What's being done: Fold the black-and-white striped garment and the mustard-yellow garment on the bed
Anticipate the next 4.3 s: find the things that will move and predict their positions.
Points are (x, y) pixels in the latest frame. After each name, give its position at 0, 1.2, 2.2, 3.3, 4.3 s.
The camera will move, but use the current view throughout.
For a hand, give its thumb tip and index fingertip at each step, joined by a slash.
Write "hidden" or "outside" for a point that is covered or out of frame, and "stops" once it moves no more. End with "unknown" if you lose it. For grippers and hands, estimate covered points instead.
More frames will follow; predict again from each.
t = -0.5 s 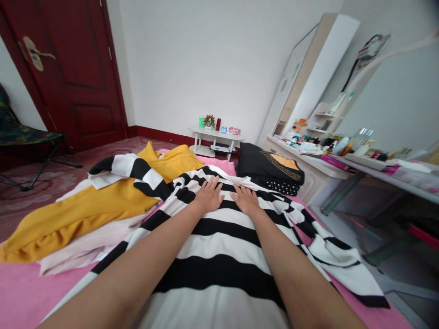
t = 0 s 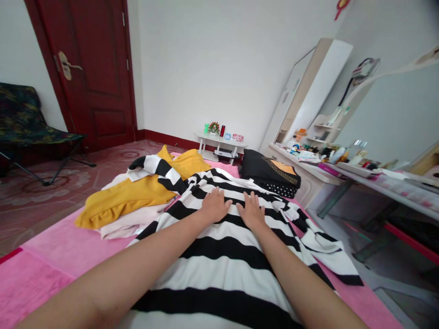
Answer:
black-and-white striped garment: (230, 239) (220, 234) (222, 238) (220, 237) (217, 234)
left hand: (228, 203)/(221, 193) (176, 181)/(176, 167) (176, 116)/(174, 114) (185, 160)/(180, 157) (168, 159)/(170, 154)
right hand: (241, 204)/(247, 195) (226, 210)/(223, 209) (227, 216)/(223, 214) stops

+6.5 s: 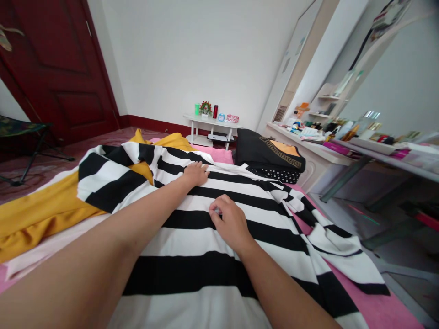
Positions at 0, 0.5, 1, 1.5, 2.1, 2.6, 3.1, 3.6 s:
black-and-white striped garment: (204, 228) (199, 232) (197, 231) (186, 288) (180, 279) (180, 310) (226, 258) (228, 235)
left hand: (211, 174)/(209, 168) (187, 171)/(184, 165) (109, 155)/(97, 148) (231, 180)/(239, 160) outside outside outside (216, 195)/(224, 186)
right hand: (214, 211)/(211, 212) (218, 211)/(213, 215) (212, 213)/(207, 215) (183, 245)/(180, 236) (181, 203)/(188, 192) (204, 176)/(208, 165) (230, 168)/(230, 161) (229, 175)/(234, 170)

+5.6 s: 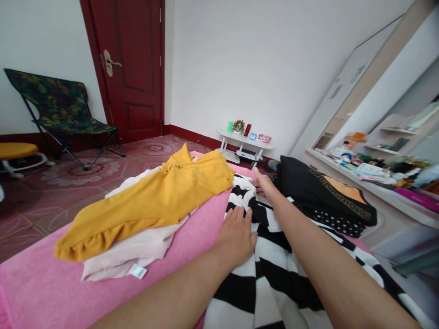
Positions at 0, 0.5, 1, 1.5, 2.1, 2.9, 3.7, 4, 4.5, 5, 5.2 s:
black-and-white striped garment: (271, 251) (269, 252) (268, 252) (269, 252) (278, 275) outside outside (301, 322) (289, 293) (296, 291) (300, 296)
left hand: (257, 231)/(252, 209) (257, 231)/(249, 210) (258, 232)/(251, 213) (258, 232)/(251, 213) (249, 223)/(252, 212) (251, 294)/(251, 261) (266, 255)/(255, 237) (256, 246)/(251, 238) (263, 239)/(261, 238) (257, 236)/(261, 235) (260, 242)/(265, 230)
right hand: (250, 174)/(249, 184) (258, 190)/(260, 190) (247, 180)/(248, 180) (248, 180)/(248, 177) (244, 195)/(244, 189) outside/(262, 321) (306, 325)/(285, 293) (301, 247)/(298, 230) (299, 223)/(295, 210) (309, 222)/(303, 222) (318, 261)/(320, 255)

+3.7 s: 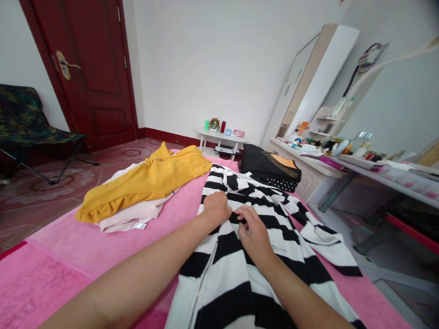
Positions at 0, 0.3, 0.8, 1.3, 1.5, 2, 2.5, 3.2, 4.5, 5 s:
black-and-white striped garment: (241, 245) (248, 235) (244, 224) (249, 224) (251, 226) (254, 227) (248, 231) (251, 232) (246, 213) (247, 216)
left hand: (228, 206)/(222, 198) (222, 202)/(220, 199) (226, 196)/(226, 198) (223, 197)/(227, 197) (225, 200)/(230, 194) (225, 202)/(231, 195) (218, 183)/(220, 177) (213, 181)/(215, 183) (216, 190)/(216, 184) (215, 191)/(219, 186)
right hand: (245, 227)/(233, 214) (249, 196)/(248, 187) (251, 185)/(249, 178) (258, 184)/(256, 186) (262, 205)/(264, 202) (312, 176)/(310, 173) (277, 164)/(277, 148) (217, 268)/(205, 229) (214, 242)/(211, 233) (209, 234)/(206, 236)

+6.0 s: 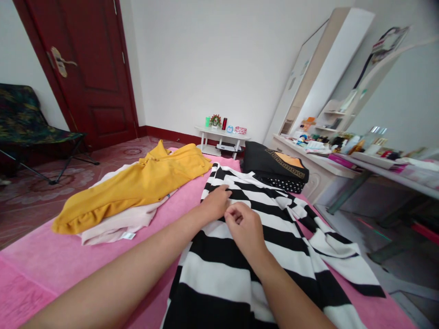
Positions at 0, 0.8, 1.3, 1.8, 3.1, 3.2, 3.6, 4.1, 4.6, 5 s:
black-and-white striped garment: (237, 245) (255, 222) (238, 254) (252, 252) (248, 253) (247, 251) (247, 249) (230, 242) (221, 232) (222, 232)
left hand: (228, 203)/(231, 195) (232, 181)/(227, 175) (232, 209)/(229, 197) (232, 215)/(229, 200) (234, 205)/(242, 189) (236, 198)/(241, 188) (234, 160)/(235, 159) (200, 166)/(204, 165) (195, 185)/(196, 179) (200, 188)/(193, 183)
right hand: (230, 213)/(226, 216) (226, 216)/(233, 204) (229, 220)/(233, 206) (339, 262)/(339, 242) outside/(331, 290) (339, 328)/(324, 290) outside/(313, 273) outside (243, 198)/(243, 191) (244, 201)/(244, 192)

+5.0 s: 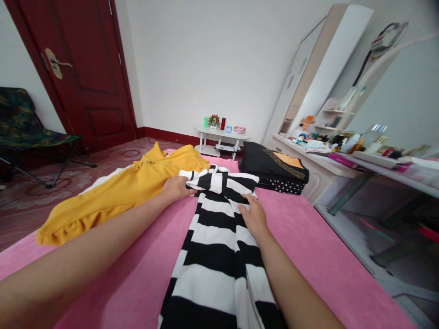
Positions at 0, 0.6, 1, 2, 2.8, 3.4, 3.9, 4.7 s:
black-and-white striped garment: (219, 238) (220, 239) (223, 235) (221, 235) (224, 237) (225, 234) (223, 236) (226, 267)
left hand: (197, 191)/(189, 186) (159, 168)/(161, 171) (237, 179)/(239, 169) (251, 182)/(249, 181) (250, 186)/(246, 192) (251, 172)/(251, 172) (258, 181)/(261, 180) (233, 221)/(237, 207)
right hand: (242, 204)/(242, 195) (239, 205)/(242, 192) (238, 206)/(240, 193) (251, 204)/(249, 196) (256, 197)/(253, 195) (259, 202)/(254, 196) (244, 203)/(248, 194) (242, 217)/(246, 204)

